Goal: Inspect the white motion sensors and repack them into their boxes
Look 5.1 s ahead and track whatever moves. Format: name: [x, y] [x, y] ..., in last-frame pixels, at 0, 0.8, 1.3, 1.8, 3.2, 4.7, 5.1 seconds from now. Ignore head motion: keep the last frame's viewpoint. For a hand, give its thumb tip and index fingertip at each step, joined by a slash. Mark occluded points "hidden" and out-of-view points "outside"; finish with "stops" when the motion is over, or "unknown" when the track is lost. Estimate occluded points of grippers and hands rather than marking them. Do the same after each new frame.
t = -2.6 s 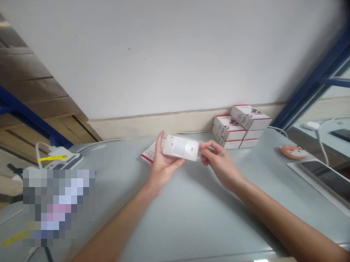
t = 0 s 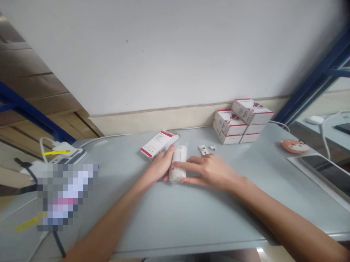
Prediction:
white motion sensor in clear bag: [178, 164] [196, 136] [202, 130] [200, 132] hidden hidden hidden
white and red sensor box: [159, 145] [165, 140] [180, 152] [183, 151] [179, 154] [187, 153] [189, 156]
white mounting bracket: [203, 150] [203, 150] hidden hidden hidden [193, 141] [188, 148]
left hand: [177, 145]/[176, 166] [167, 150]/[165, 136] [177, 162]/[181, 146] [180, 162]/[179, 145] [181, 157]/[175, 142] [195, 167]/[175, 137] [196, 170]/[180, 139]
right hand: [182, 180]/[173, 165] [192, 152]/[189, 138] [199, 146]/[197, 130] [204, 145]/[195, 135] [204, 146]/[193, 150] [201, 148]/[198, 144] [194, 154]/[189, 151]

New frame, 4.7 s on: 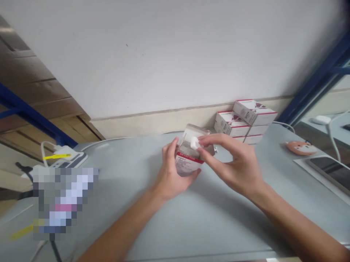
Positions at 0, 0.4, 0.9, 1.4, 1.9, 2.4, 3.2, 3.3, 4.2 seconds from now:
white and red sensor box: [189, 156] [191, 160] [188, 157] [176, 152] [186, 152] [184, 151] [178, 150] [181, 151] [187, 159]
white mounting bracket: [195, 143] [190, 150] [190, 149] [178, 151] hidden hidden [182, 154] [182, 151] hidden
small white mount piece: hidden hidden [215, 150] [214, 146] [204, 147] [187, 150] hidden hidden hidden
left hand: [198, 171]/[176, 139] [199, 173]/[181, 141] [195, 168]/[177, 140] [185, 159]/[164, 139] [188, 163]/[195, 156] [188, 163]/[193, 155] [185, 159]/[183, 147] [186, 158]/[173, 143] [192, 162]/[186, 148]
right hand: [203, 151]/[201, 147] [196, 156]/[191, 154] [206, 146]/[197, 135] [215, 146]/[212, 146] [208, 151]/[194, 148] [206, 155]/[189, 153] [201, 157]/[188, 145] [203, 150]/[201, 135] [196, 157]/[204, 157]

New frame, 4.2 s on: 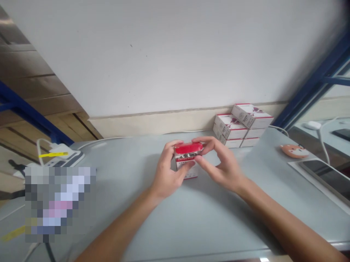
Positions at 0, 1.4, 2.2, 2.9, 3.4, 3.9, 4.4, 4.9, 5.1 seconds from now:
white and red sensor box: [188, 159] [181, 154] [180, 150] [163, 138] [152, 143] [157, 139] stops
white and red sensor box: [229, 127] [229, 127] [229, 127] [229, 127] [229, 127] [226, 127] [222, 128] [223, 129] [213, 129]
left hand: [192, 162]/[187, 149] [169, 144]/[170, 144] [176, 150]/[173, 136] [164, 153]/[163, 137] [154, 153]/[153, 143] [160, 149]/[158, 138] [171, 154]/[173, 142] [180, 159]/[187, 157] [183, 158]/[186, 152]
right hand: [196, 158]/[205, 158] [187, 169]/[187, 148] [184, 161]/[192, 156] [163, 155]/[153, 155] [246, 122]/[242, 117] [223, 135]/[225, 122] [224, 134]/[223, 128] [221, 136]/[230, 125] [210, 139]/[217, 128]

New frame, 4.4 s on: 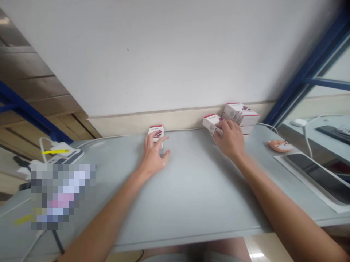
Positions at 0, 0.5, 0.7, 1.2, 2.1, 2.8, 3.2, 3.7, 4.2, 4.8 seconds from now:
white and red sensor box: [214, 126] [215, 128] [205, 127] [183, 149] [187, 153] [190, 154] [194, 160] [195, 160] [195, 163] [181, 155]
left hand: [167, 150]/[169, 139] [175, 155]/[181, 153] [178, 154]/[181, 148] [187, 155]/[177, 135] [187, 163]/[186, 144] [185, 164]/[191, 152] [188, 170]/[199, 166] [189, 172]/[195, 163] [189, 172]/[203, 165] [189, 162]/[175, 154]
right hand: [216, 132]/[216, 126] [214, 134]/[222, 123] [202, 136]/[209, 126] [192, 143]/[188, 137] [196, 149]/[187, 145] [204, 143]/[192, 150] [196, 138]/[190, 148] [196, 135]/[200, 150] [190, 145]/[189, 149] [194, 155]/[185, 150]

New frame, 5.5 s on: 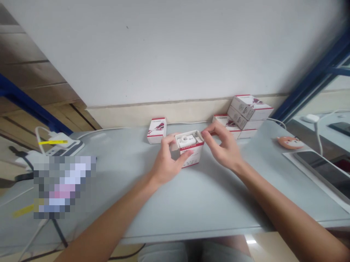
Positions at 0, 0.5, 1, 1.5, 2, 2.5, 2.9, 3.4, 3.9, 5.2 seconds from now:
white and red sensor box: [190, 148] [182, 142] [183, 142] [182, 142] [182, 143] [182, 142] [181, 141] [181, 141] [183, 141] [186, 145]
white mounting bracket: [188, 139] [185, 140] [185, 140] [186, 141] [188, 142] [190, 142] [228, 113] [232, 124] hidden [229, 125]
small white mount piece: hidden hidden [199, 135] [225, 127] [225, 125] hidden hidden hidden hidden hidden
left hand: [191, 152]/[179, 140] [185, 149]/[183, 146] [182, 148]/[183, 145] [181, 148]/[183, 146] [183, 149]/[185, 148] [184, 148]/[185, 147] [183, 147]/[183, 146] [182, 147]/[183, 146] [183, 147]/[184, 146] [190, 152]/[194, 144]
right hand: [204, 133]/[204, 139] [197, 143]/[190, 136] [198, 139]/[202, 139] [227, 126]/[229, 128] [198, 139]/[194, 139] [194, 140]/[193, 141] [226, 116]/[232, 119] [234, 125]/[233, 121] [234, 122]/[231, 116] [196, 138]/[198, 142]

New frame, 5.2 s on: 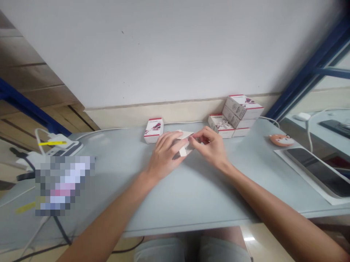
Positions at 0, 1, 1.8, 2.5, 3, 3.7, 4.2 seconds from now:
white and red sensor box: [180, 144] [181, 144] [169, 133] stops
white motion sensor: hidden [194, 140] [215, 133] [203, 146] [196, 148] [186, 155] [187, 155]
clear plastic bag: hidden [197, 138] [219, 130] [205, 142] [202, 138] [215, 120] hidden
left hand: [186, 150]/[188, 143] [189, 152]/[186, 140] [175, 139]/[161, 122] [199, 153]/[197, 152] [189, 145]/[196, 150] [184, 145]/[195, 150] [179, 150]/[196, 149]
right hand: [191, 138]/[192, 141] [206, 132]/[205, 132] [233, 115]/[231, 123] [214, 125]/[215, 129] [213, 119]/[212, 123] [226, 123]/[227, 119] [204, 142]/[196, 137]

